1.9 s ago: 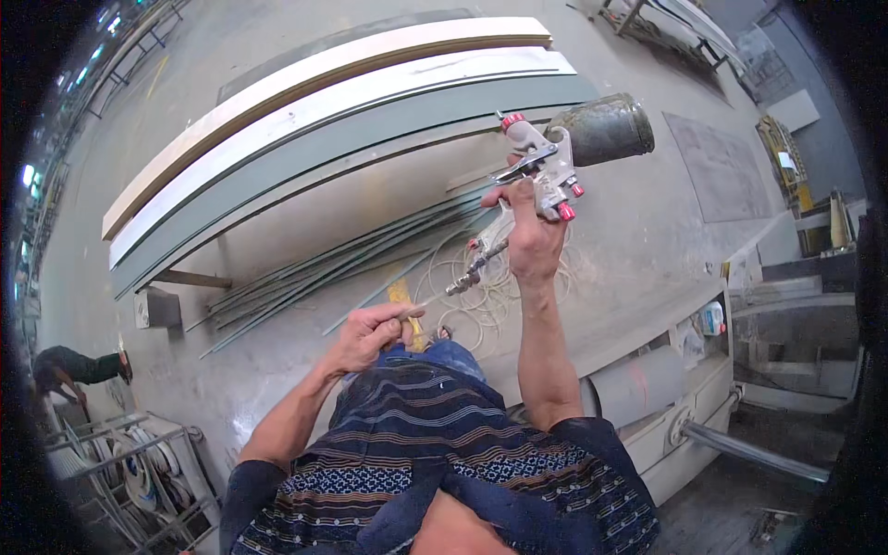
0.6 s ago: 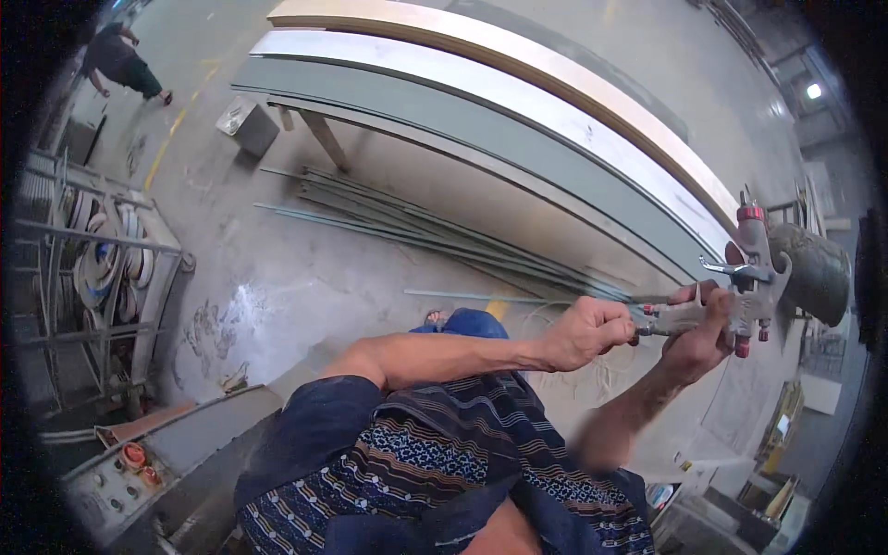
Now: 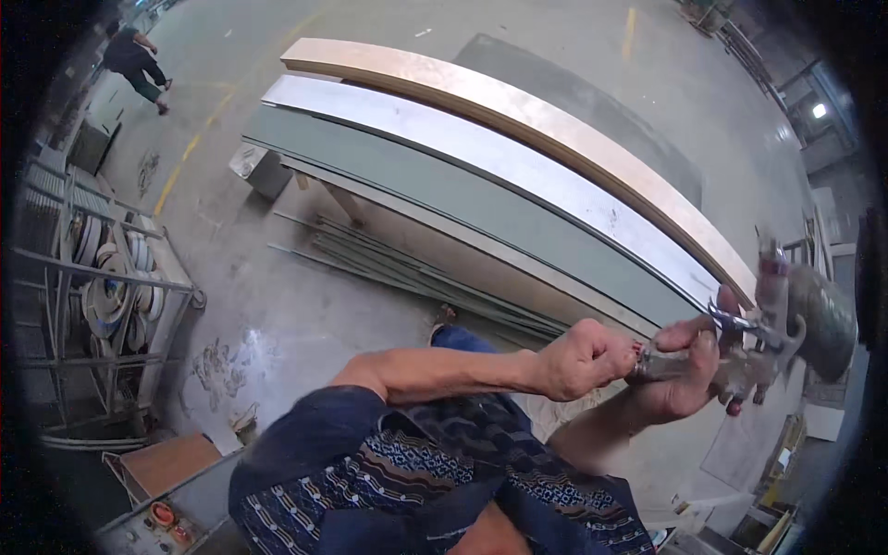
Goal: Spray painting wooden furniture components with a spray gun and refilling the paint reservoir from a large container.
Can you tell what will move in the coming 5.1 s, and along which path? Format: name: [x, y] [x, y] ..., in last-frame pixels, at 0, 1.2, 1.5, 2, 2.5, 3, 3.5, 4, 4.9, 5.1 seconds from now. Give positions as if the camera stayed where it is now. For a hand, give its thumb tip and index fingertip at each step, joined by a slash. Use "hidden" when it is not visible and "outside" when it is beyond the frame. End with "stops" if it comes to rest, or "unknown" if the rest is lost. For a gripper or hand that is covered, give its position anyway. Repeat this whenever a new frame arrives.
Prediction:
spray gun with metal cup: [760, 340] [440, 223] [561, 291] [589, 332] [656, 369] [645, 330] [431, 217] [331, 155] [245, 118] [251, 121]
round metal cup lid: [841, 333] [473, 145] [616, 245] [638, 312] [698, 365] [683, 310] [470, 161] [351, 94] [240, 72] [249, 72]
long white laminate strip: [524, 169] [524, 169] [524, 169] [539, 227] [573, 238] [563, 253] [476, 195] [358, 162] [287, 137] [279, 135]
thin pale air hose: [617, 366] [518, 389] [503, 392] [517, 387] [579, 406] [576, 395] [412, 326] [349, 260] [291, 202] [292, 208]
left hand: [632, 363]/[615, 378] [388, 184]/[375, 158] [424, 198]/[404, 170] [468, 237]/[475, 209] [464, 225]/[463, 192] [410, 221]/[404, 189] [405, 207]/[404, 176] [310, 196]/[294, 176] unknown
right hand: [717, 335]/[730, 295] [416, 260]/[423, 258] [535, 307]/[535, 308] [567, 333]/[573, 338] [643, 365]/[635, 371] [625, 337]/[626, 345] [403, 231]/[406, 238] [320, 170]/[323, 177] [242, 139]/[249, 140] [241, 143]/[249, 142]

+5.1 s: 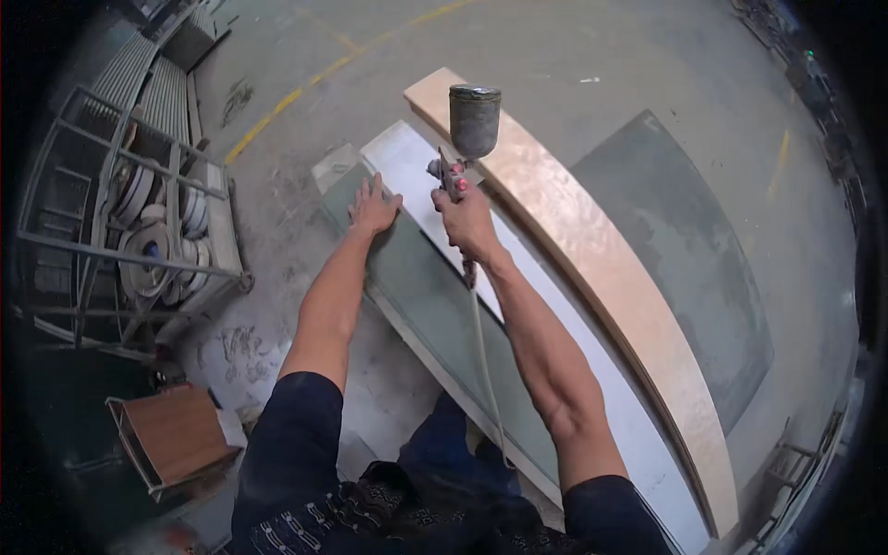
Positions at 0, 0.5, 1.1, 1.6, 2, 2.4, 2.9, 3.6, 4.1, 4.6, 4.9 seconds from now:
spray gun with metal cup: [457, 169] [498, 358] [578, 485] [600, 513] [596, 485] [592, 475] [594, 464] [654, 481] [609, 463] [492, 435] [363, 416]
round metal cup lid: [475, 92] [534, 300] [603, 493] [619, 525] [623, 489] [625, 477] [622, 466] [677, 481] [648, 465] [553, 430] [399, 429]
long white laminate strip: [541, 302] [567, 317] [567, 317] [567, 317] [578, 334] [583, 342] [581, 343] [438, 236] stops
thin pale air hose: [479, 333] [511, 443] [523, 487] [550, 506] [547, 494] [546, 490] [548, 482] [597, 496] [550, 492] [440, 484] [356, 456]
left hand: [400, 199]/[376, 176] [441, 300]/[441, 264] [492, 395]/[524, 368] [519, 395]/[546, 379] [551, 387]/[591, 371] [566, 394]/[604, 387] [566, 400]/[602, 392] [596, 375]/[629, 358] [600, 397]/[636, 387] [409, 274]/[390, 239] [322, 365]/[323, 355]
right hand: [433, 199]/[441, 195] [484, 381]/[491, 371] [569, 479]/[572, 480] [596, 507]/[595, 508] [589, 484]/[586, 483] [582, 473]/[582, 470] [584, 463]/[585, 462] [644, 481]/[638, 481] [593, 463]/[590, 459] [469, 444]/[472, 431] [352, 423]/[353, 413]

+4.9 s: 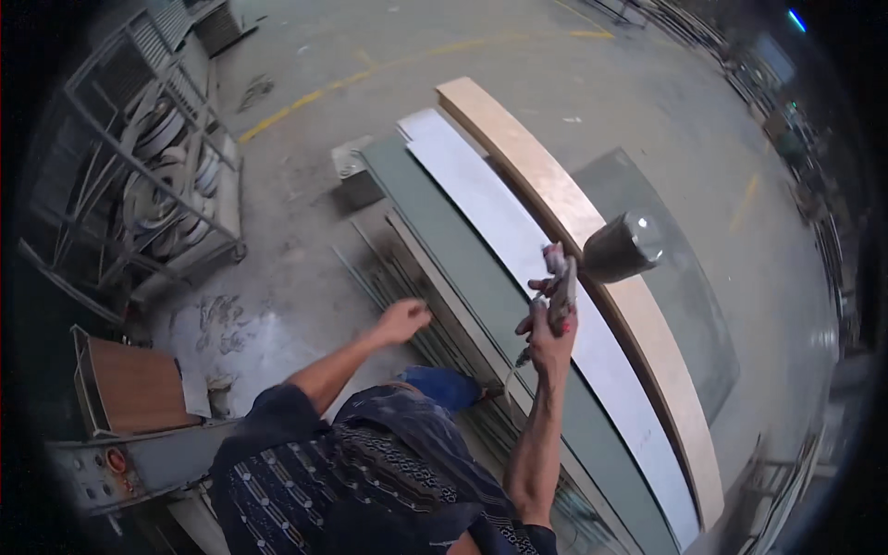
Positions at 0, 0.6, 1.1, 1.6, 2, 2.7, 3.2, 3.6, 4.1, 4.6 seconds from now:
spray gun with metal cup: [569, 277] [327, 154] [288, 97] [313, 53] [329, 69] [358, 144] [354, 159] [358, 162] [366, 166] [360, 173]
round metal cup lid: [644, 236] [369, 89] [317, 52] [343, 28] [357, 52] [377, 133] [373, 146] [377, 150] [385, 159] [377, 167]
thin pale air hose: [508, 388] [295, 267] [260, 162] [279, 94] [306, 128] [343, 175] [341, 208] [350, 210] [361, 213] [357, 216]
left hand: [428, 315]/[425, 311] [282, 273]/[286, 269] [211, 192]/[212, 202] [233, 168]/[226, 182] [230, 146]/[224, 152] [333, 157]/[338, 152] [336, 162]/[340, 157] [339, 162]/[341, 156] [345, 157]/[343, 155] [334, 160]/[332, 158]
right hand: [543, 301]/[544, 289] [309, 175]/[314, 182] [277, 110]/[281, 113] [301, 61]/[302, 65] [318, 75]/[321, 77] [350, 145]/[352, 149] [346, 161]/[348, 164] [351, 164]/[352, 167] [359, 168]/[360, 171] [353, 174]/[356, 176]

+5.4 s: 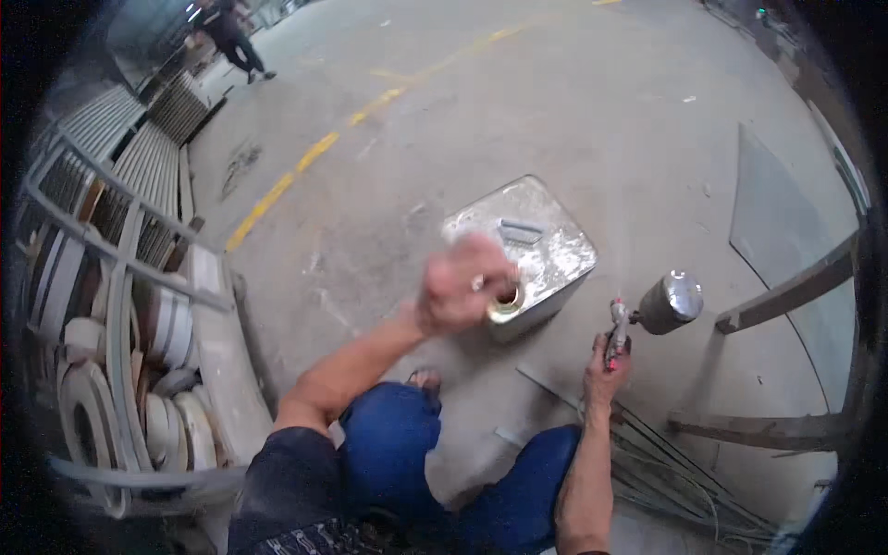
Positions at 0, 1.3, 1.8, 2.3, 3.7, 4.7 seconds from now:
spray gun with metal cup: [623, 325] [657, 341] [660, 332] [642, 312] [634, 307] [597, 385]
round metal cup lid: [681, 296] [715, 310] [731, 252] [659, 253] hidden hidden
large square metal can: [524, 253] [524, 253] [524, 253] [524, 253] [538, 242] [425, 282]
small round can cap: [479, 283] hidden hidden [442, 347] [442, 347] hidden
thin pale air hose: [680, 479] [743, 492] [731, 492] [736, 461] [718, 444] [683, 492]
left hand: [491, 269]/[498, 258] [734, 348]/[751, 311] [752, 272]/[752, 241] [685, 283]/[679, 216] [555, 226]/[544, 211] [451, 257]/[433, 266]
right hand: [604, 332]/[607, 337] [643, 344]/[652, 347] [641, 340]/[649, 337] [621, 329]/[634, 323] [617, 321]/[623, 320] [586, 412]/[593, 405]

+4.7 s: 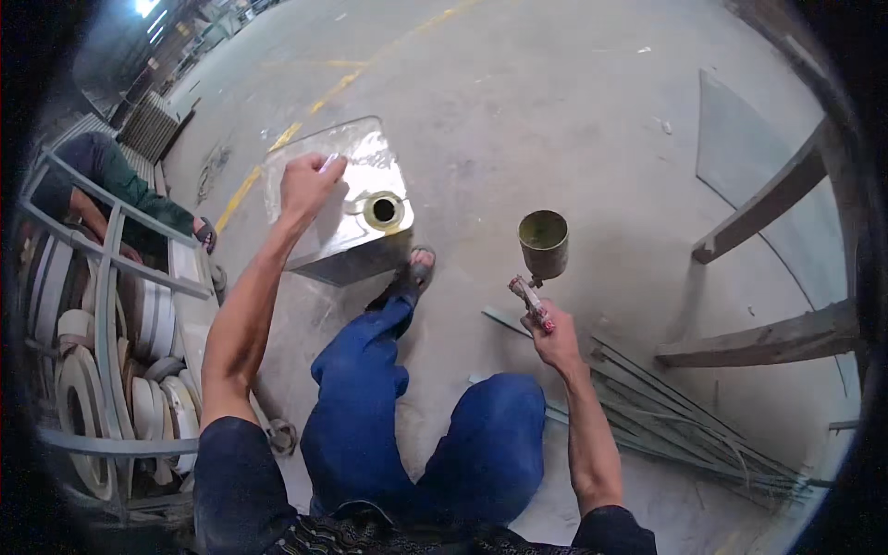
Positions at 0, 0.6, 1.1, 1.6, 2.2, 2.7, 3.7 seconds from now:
spray gun with metal cup: [533, 291] [492, 345] [487, 361] [473, 375] [468, 382] [456, 379] [451, 375]
large square metal can: [340, 201] [402, 289] [403, 303] [370, 326] [364, 314] [349, 302] [339, 286]
thin pale air hose: [666, 416] [625, 436] [626, 439] [616, 445] [615, 451] [608, 451] [602, 456]
left hand: [341, 160]/[333, 175] [435, 256]/[415, 262] [466, 292]/[445, 289] [455, 333]/[439, 329] [466, 338]/[448, 337] [455, 339]/[438, 337] [441, 337]/[434, 336]
right hand: [525, 323]/[533, 314] [492, 368]/[494, 354] [489, 384]/[491, 371] [473, 396]/[476, 387] [469, 402]/[468, 389] [457, 398]/[459, 389] [453, 391]/[451, 380]

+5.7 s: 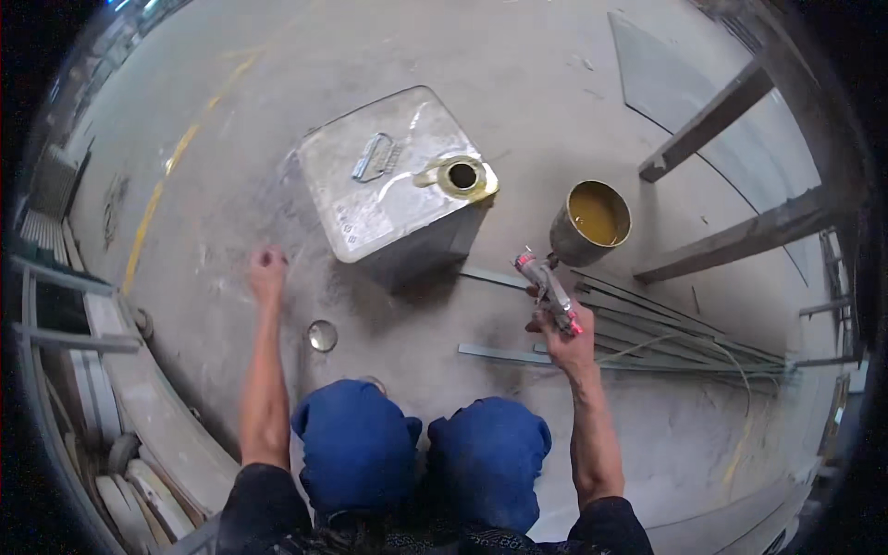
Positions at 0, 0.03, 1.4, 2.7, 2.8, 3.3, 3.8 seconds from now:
small round can cap: [266, 257] [256, 237] [455, 176] hidden hidden hidden hidden
thin pale air hose: [659, 337] [663, 336] [596, 357] hidden hidden hidden hidden
left hand: [288, 254]/[279, 250] [272, 231]/[268, 228] [311, 308]/[295, 287] unknown

